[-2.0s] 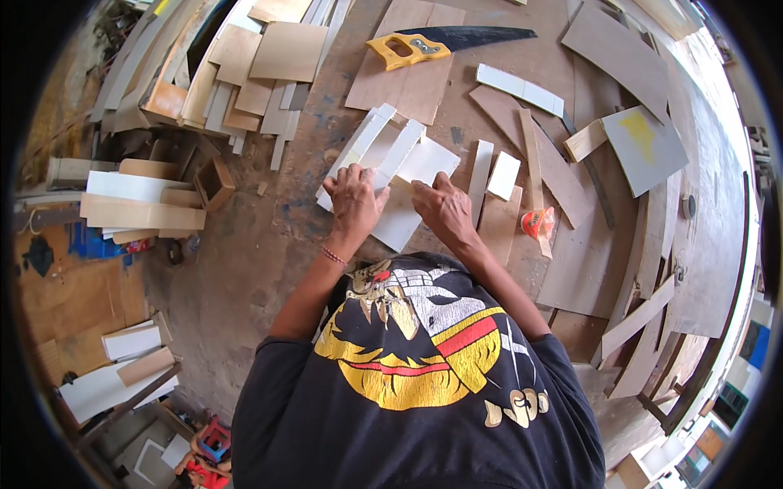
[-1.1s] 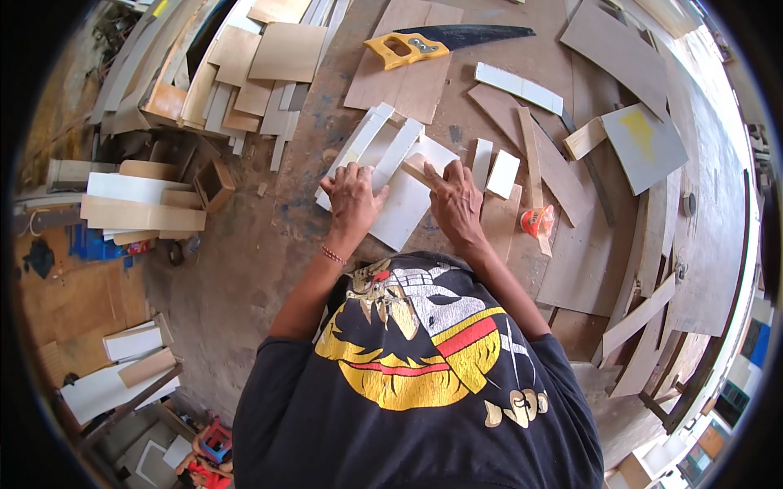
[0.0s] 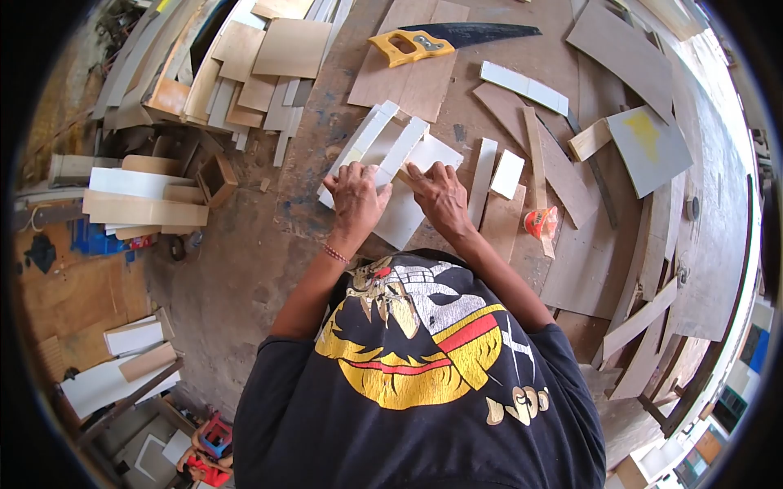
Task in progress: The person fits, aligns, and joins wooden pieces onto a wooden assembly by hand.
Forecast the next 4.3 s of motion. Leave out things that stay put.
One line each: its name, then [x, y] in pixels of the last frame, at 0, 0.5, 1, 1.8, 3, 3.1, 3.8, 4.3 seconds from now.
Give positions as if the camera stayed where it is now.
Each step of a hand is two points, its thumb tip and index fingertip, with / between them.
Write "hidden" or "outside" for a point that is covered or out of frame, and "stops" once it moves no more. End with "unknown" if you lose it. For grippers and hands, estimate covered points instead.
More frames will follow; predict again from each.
short wooden spacer block: [410, 178] [415, 180] [434, 176] [462, 236] stops
left hand: [387, 188]/[376, 169] [386, 188]/[374, 169] [384, 187]/[373, 170] [357, 226]/[337, 209] [359, 229]/[344, 217] stops
right hand: [421, 195]/[411, 167] [436, 198]/[427, 175] [445, 196]/[446, 179] [424, 149]/[429, 126] [408, 145]/[418, 119] [408, 145]/[419, 120] [417, 135]/[420, 113] [414, 137]/[419, 118]

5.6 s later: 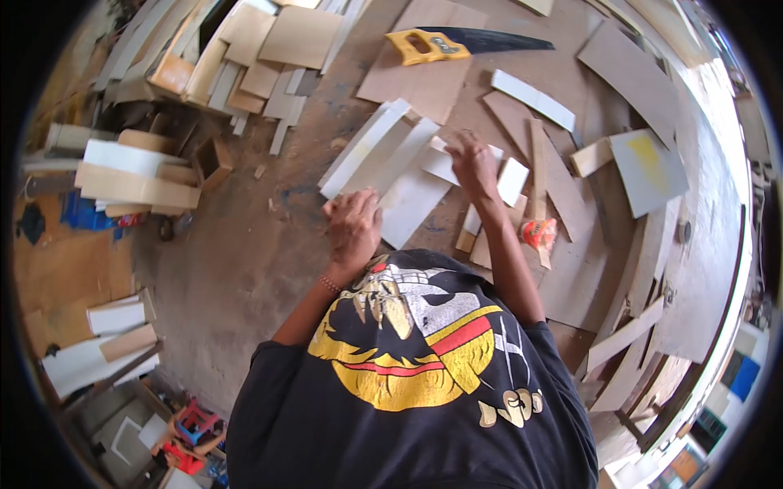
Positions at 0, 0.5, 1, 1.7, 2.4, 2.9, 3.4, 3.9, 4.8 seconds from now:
long thin plywood strip: [538, 169] [538, 169] [534, 165] [530, 145] [407, 161] [387, 165] [385, 167] [380, 158] [379, 162]
left hand: [379, 212]/[377, 195] [406, 218]/[406, 199] [437, 217]/[440, 200] [428, 216]/[426, 200] [378, 203]/[376, 187] [356, 213]/[345, 199] [350, 206]/[338, 191] [330, 208]/[324, 205] [340, 221]/[335, 207]
right hand: [444, 151]/[454, 132] [455, 184]/[471, 155] [517, 171]/[523, 164] [531, 160]/[532, 154] [411, 155]/[410, 159] [404, 140]/[402, 138] [417, 125]/[428, 112] [424, 118]/[428, 108] [425, 116]/[425, 112]

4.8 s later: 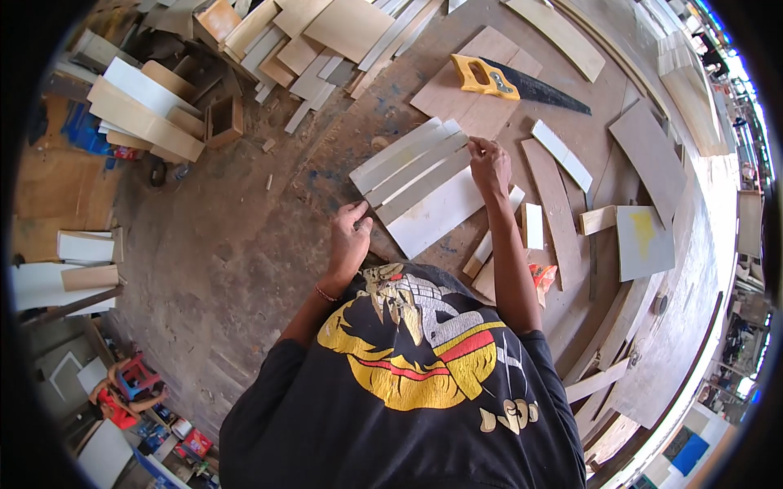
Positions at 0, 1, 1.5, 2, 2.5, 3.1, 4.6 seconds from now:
long thin plywood strip: [418, 172] [421, 171] [420, 171] [420, 171] [420, 171] [427, 172] [482, 262]
left hand: [368, 218]/[365, 203] [372, 221]/[371, 204] [371, 221]/[372, 204] [371, 220]/[376, 203] [372, 221]/[377, 204] [374, 226]/[377, 210] [494, 275]/[483, 263]
right hand: [473, 143]/[472, 140] [476, 140]/[473, 139] [474, 140]/[472, 140] [474, 138]/[472, 140] [474, 139]/[473, 139] [485, 138]/[483, 140] [540, 278]/[554, 282]

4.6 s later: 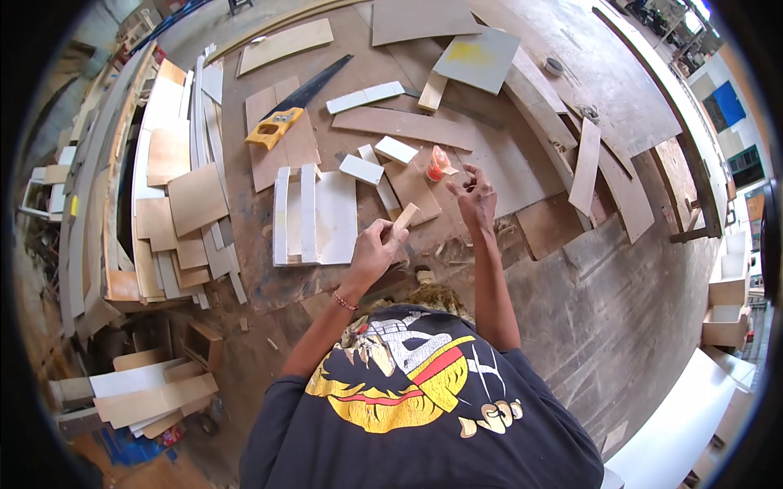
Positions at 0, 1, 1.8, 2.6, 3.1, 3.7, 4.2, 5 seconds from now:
long thin plywood strip: [389, 237] [412, 195] [416, 196] [405, 203] [388, 207] [392, 213] [394, 216] [399, 211]
flat wooden glue spreader: [448, 170] [441, 159] [441, 156] [448, 123] [448, 131] [455, 137] stops
left hand: [406, 234]/[394, 236] [427, 169]/[418, 166] [427, 169]/[416, 165] [412, 173]/[397, 176] [408, 181]/[388, 173] [421, 195]/[409, 175] [429, 195]/[415, 180] [428, 193]/[416, 174]
right hand: [448, 186]/[462, 172] [430, 170]/[426, 162] [431, 167]/[427, 159] [462, 126]/[454, 125] [466, 125]/[461, 122] [471, 132]/[462, 121] [474, 131]/[466, 121] [467, 127]/[457, 113]

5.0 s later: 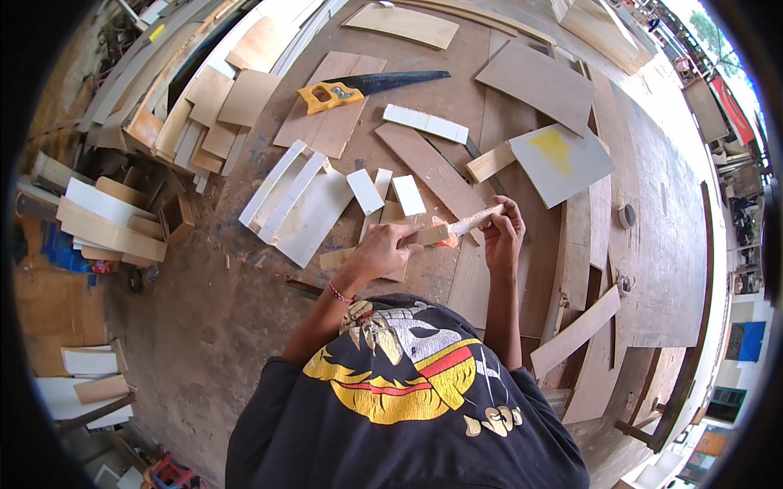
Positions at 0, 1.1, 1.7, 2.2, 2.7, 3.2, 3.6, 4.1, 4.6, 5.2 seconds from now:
flat wooden glue spreader: [475, 220] [472, 221] [468, 223] [468, 224] [471, 211] [459, 216] [464, 218] [462, 218] [462, 222] [461, 212]
right hand: [496, 215]/[497, 197] [497, 213]/[499, 202] [492, 214]/[493, 201] [493, 213]/[492, 200] [500, 203]/[501, 207] [480, 216]/[487, 208] [484, 217]/[490, 208] [482, 215]/[488, 208] [480, 219]/[485, 211] [480, 209]/[486, 203]

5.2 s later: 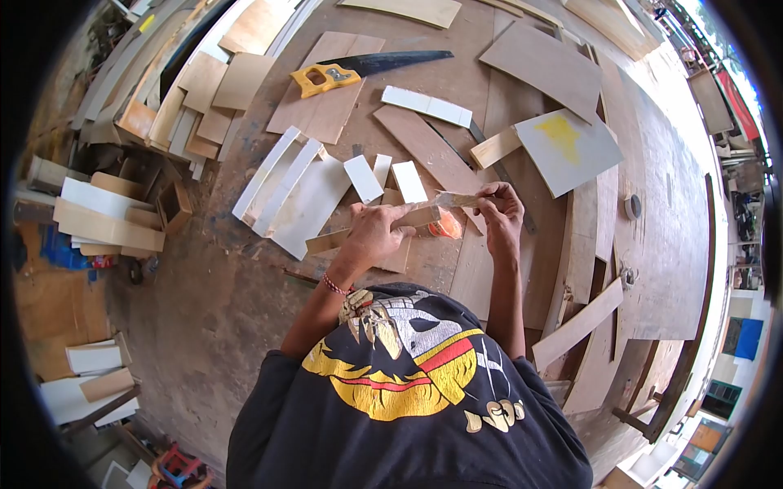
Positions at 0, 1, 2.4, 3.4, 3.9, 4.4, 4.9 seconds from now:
long thin plywood strip: [373, 231] [373, 228] [381, 202] [344, 177] [341, 178] [328, 174] [328, 174]
flat wooden glue spreader: [461, 200] [464, 203] [397, 227] [416, 201] [412, 203] [429, 201] [414, 202]
left hand: [410, 232]/[414, 206] [408, 228]/[410, 201] [373, 179]/[374, 186] [368, 185]/[359, 170] [362, 182]/[357, 169] [348, 179]/[343, 168] [355, 179]/[349, 167]
right hand: [482, 198]/[488, 192] [484, 200]/[490, 194] [414, 225]/[409, 228] [435, 204]/[431, 206] [427, 207]/[426, 208] [440, 206]/[440, 206] [419, 215]/[420, 200]

